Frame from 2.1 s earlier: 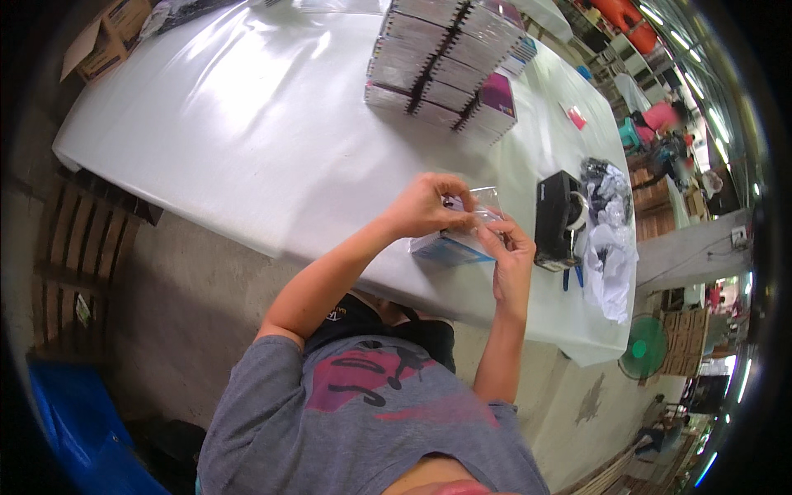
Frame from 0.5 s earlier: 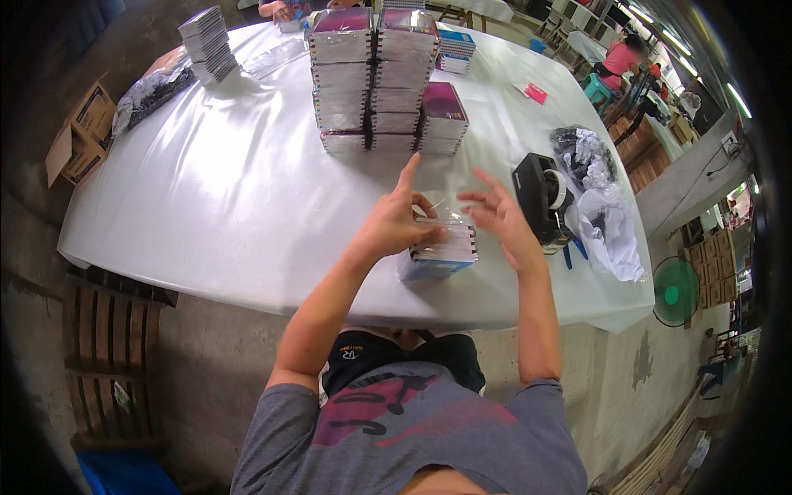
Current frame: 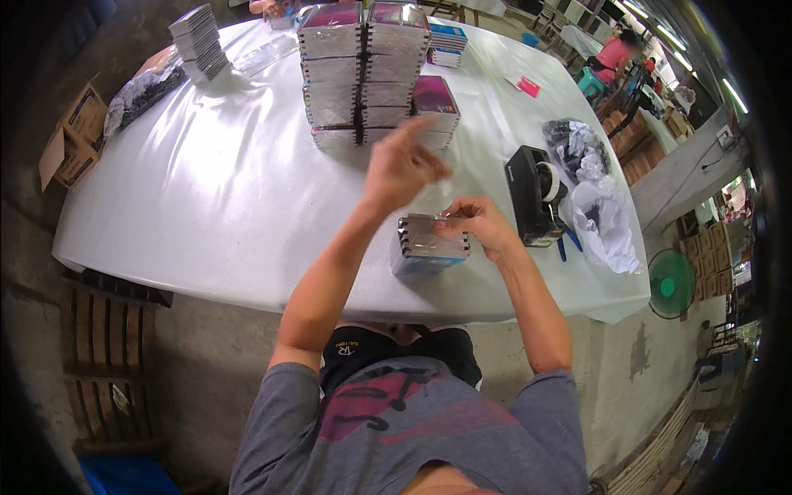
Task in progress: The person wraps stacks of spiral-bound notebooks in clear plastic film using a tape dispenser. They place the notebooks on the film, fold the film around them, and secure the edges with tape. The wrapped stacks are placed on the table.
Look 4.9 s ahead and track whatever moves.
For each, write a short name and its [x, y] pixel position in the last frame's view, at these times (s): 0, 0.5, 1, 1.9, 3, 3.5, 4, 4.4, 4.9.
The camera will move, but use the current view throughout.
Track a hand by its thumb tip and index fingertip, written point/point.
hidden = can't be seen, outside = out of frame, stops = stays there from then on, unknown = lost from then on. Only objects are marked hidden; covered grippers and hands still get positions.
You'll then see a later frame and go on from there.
film-wrapped notebook stack with purple cover: [431, 245] [433, 242] [435, 252] [449, 243] stops
strip of clear tape: hidden hidden hidden hidden hidden [560, 243] [567, 246] [448, 255] [432, 245]
left hand: [440, 169]/[430, 114] [429, 215]/[425, 212] [432, 220]/[430, 219] [427, 250]/[437, 191] [420, 250]/[438, 235] [422, 250]/[437, 236] [418, 258]/[439, 237] [423, 257]/[432, 205] [422, 258]/[431, 215]
right hand: [438, 227]/[443, 220] [440, 217]/[441, 215] [442, 222]/[444, 220] [460, 251]/[448, 232] [577, 213]/[570, 219] [568, 246]/[563, 249] [571, 249]/[569, 250] [470, 245]/[449, 261] [444, 243]/[427, 261]

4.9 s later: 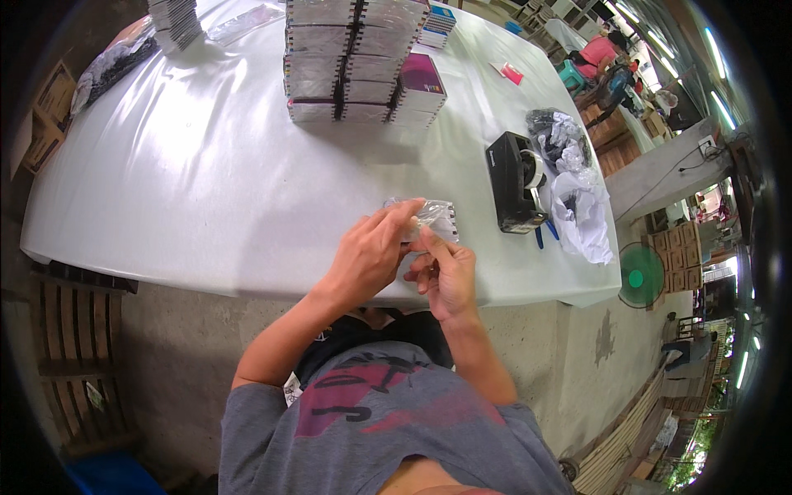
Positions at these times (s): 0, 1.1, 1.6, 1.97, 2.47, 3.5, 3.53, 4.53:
film-wrapped notebook stack with purple cover: [423, 225] [426, 228] [420, 226] [410, 225] [423, 251] [524, 132] [528, 121] [428, 62]
strip of clear tape: [417, 230] [418, 237] [405, 251] hidden hidden hidden hidden hidden
left hand: [405, 243]/[419, 199] [393, 248]/[428, 214] [391, 259]/[431, 215] [358, 200]/[347, 168] [383, 276]/[406, 252] [423, 172]/[417, 159] [428, 176]/[423, 167] [431, 212]/[435, 203]
right hand: [429, 228]/[410, 246] [420, 241]/[407, 262] [397, 250]/[395, 275] [450, 252]/[444, 271] [459, 257]/[456, 196] [527, 154]/[534, 137] [534, 143]/[540, 128] [447, 64]/[450, 58]

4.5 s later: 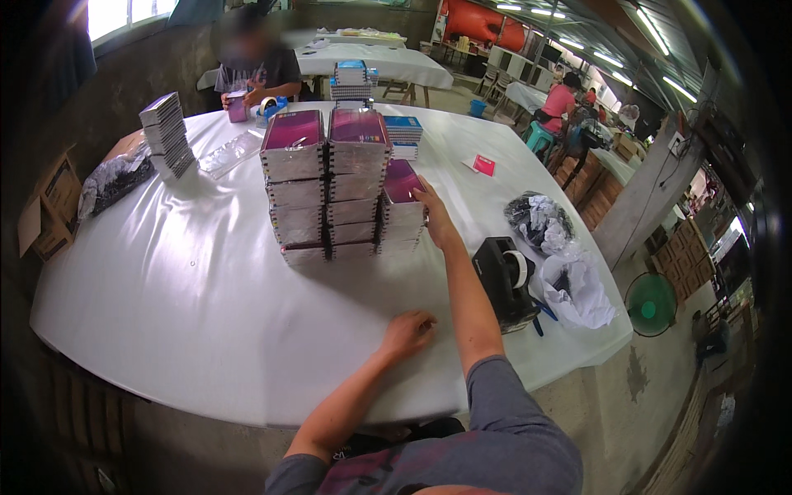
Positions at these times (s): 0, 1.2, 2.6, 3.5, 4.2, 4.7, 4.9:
folded pile of clear plastic film: [230, 153] [230, 153] [230, 153] [230, 153] [230, 153] [230, 153] [240, 167]
left hand: [430, 331]/[432, 322] [350, 295]/[359, 298] [234, 226]/[229, 219] [240, 174]/[226, 167] [236, 185]/[225, 168] [230, 178]/[218, 183] [230, 190]/[219, 191]
right hand: [419, 188]/[422, 177] [321, 336]/[333, 305] [220, 380]/[244, 387] [224, 384]/[233, 391] [226, 399]/[233, 407] [224, 397]/[228, 402] [222, 395]/[228, 395]

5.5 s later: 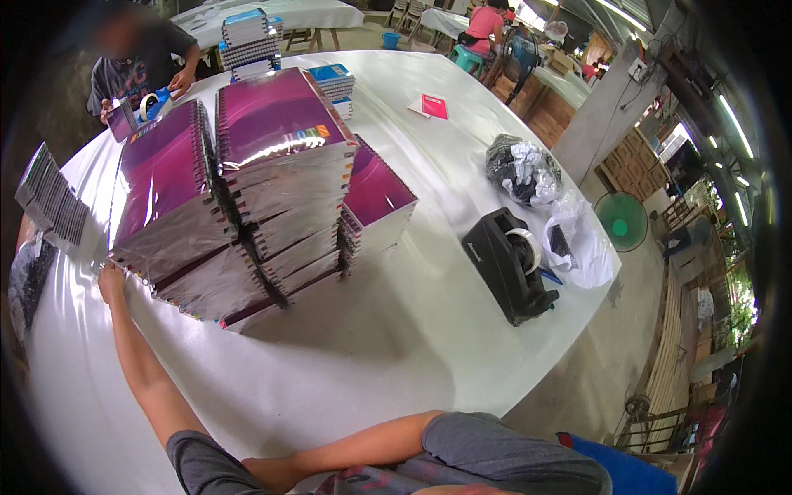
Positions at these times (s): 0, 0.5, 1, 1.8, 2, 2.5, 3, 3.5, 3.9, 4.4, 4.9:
clear plastic film sheet: hidden hidden hidden [75, 225] [85, 207] [72, 157] [67, 229] hidden [265, 481] [361, 398] [378, 377]
folded pile of clear plastic film: [106, 223] [105, 221] [100, 226] [93, 223] [104, 212] [102, 193] [93, 241] [108, 344] stops
left hand: [114, 267]/[110, 264] [123, 270]/[115, 263] [119, 270]/[105, 258] [76, 232]/[76, 231] [73, 194]/[78, 186] unknown
right hand: outside/[236, 491] outside/[238, 485] outside/[235, 488] [251, 489]/[248, 483] [252, 483]/[250, 477] [249, 493]/[240, 488] [252, 494]/[243, 488] outside/[246, 490] outside/[266, 494] [457, 469]/[449, 464] [442, 397]/[437, 366]

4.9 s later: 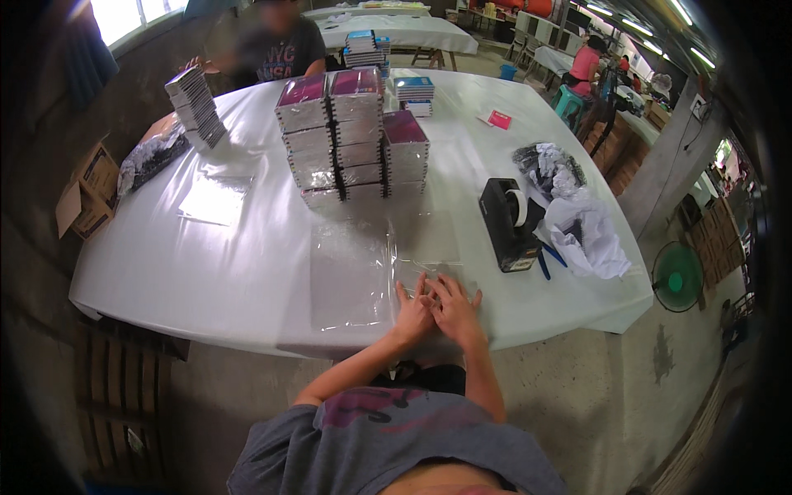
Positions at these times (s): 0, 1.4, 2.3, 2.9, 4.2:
clear plastic film sheet: [386, 272] [402, 274] stops
blue pen-like tool: [554, 254] [554, 254] [585, 292] [599, 260] [599, 260]
left hand: [441, 314]/[446, 288] [486, 318]/[478, 299] [486, 319]/[488, 289] stops
right hand: [423, 299]/[432, 282] [560, 233]/[558, 223] [581, 267]/[587, 255] [552, 199]/[553, 189] [508, 211]/[493, 173]

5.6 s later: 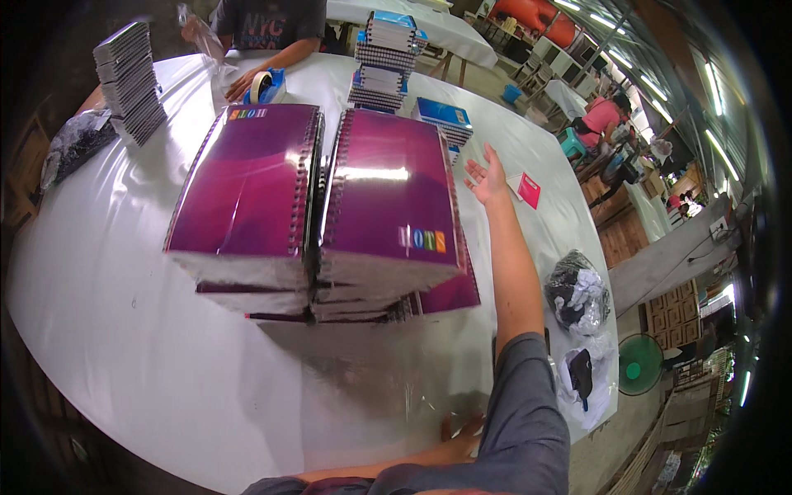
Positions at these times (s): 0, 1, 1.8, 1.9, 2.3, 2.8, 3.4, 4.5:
blue spiral notebook stack: [443, 120] [440, 123] [471, 123] [498, 127] [602, 218] [460, 462] [416, 427] [431, 414]
left hand: [479, 465]/[494, 430] [448, 368]/[454, 371] [440, 368]/[461, 373] [432, 371]/[466, 374] [379, 396]/[452, 444] outside/[358, 409] [431, 453]/[397, 407] [401, 432]/[356, 390]
right hand: [488, 143]/[484, 155] [458, 123]/[483, 153] [494, 126]/[512, 159] [523, 130]/[536, 165] [631, 222]/[621, 200] [477, 456]/[547, 370] [388, 431]/[433, 393] [419, 430]/[423, 390]

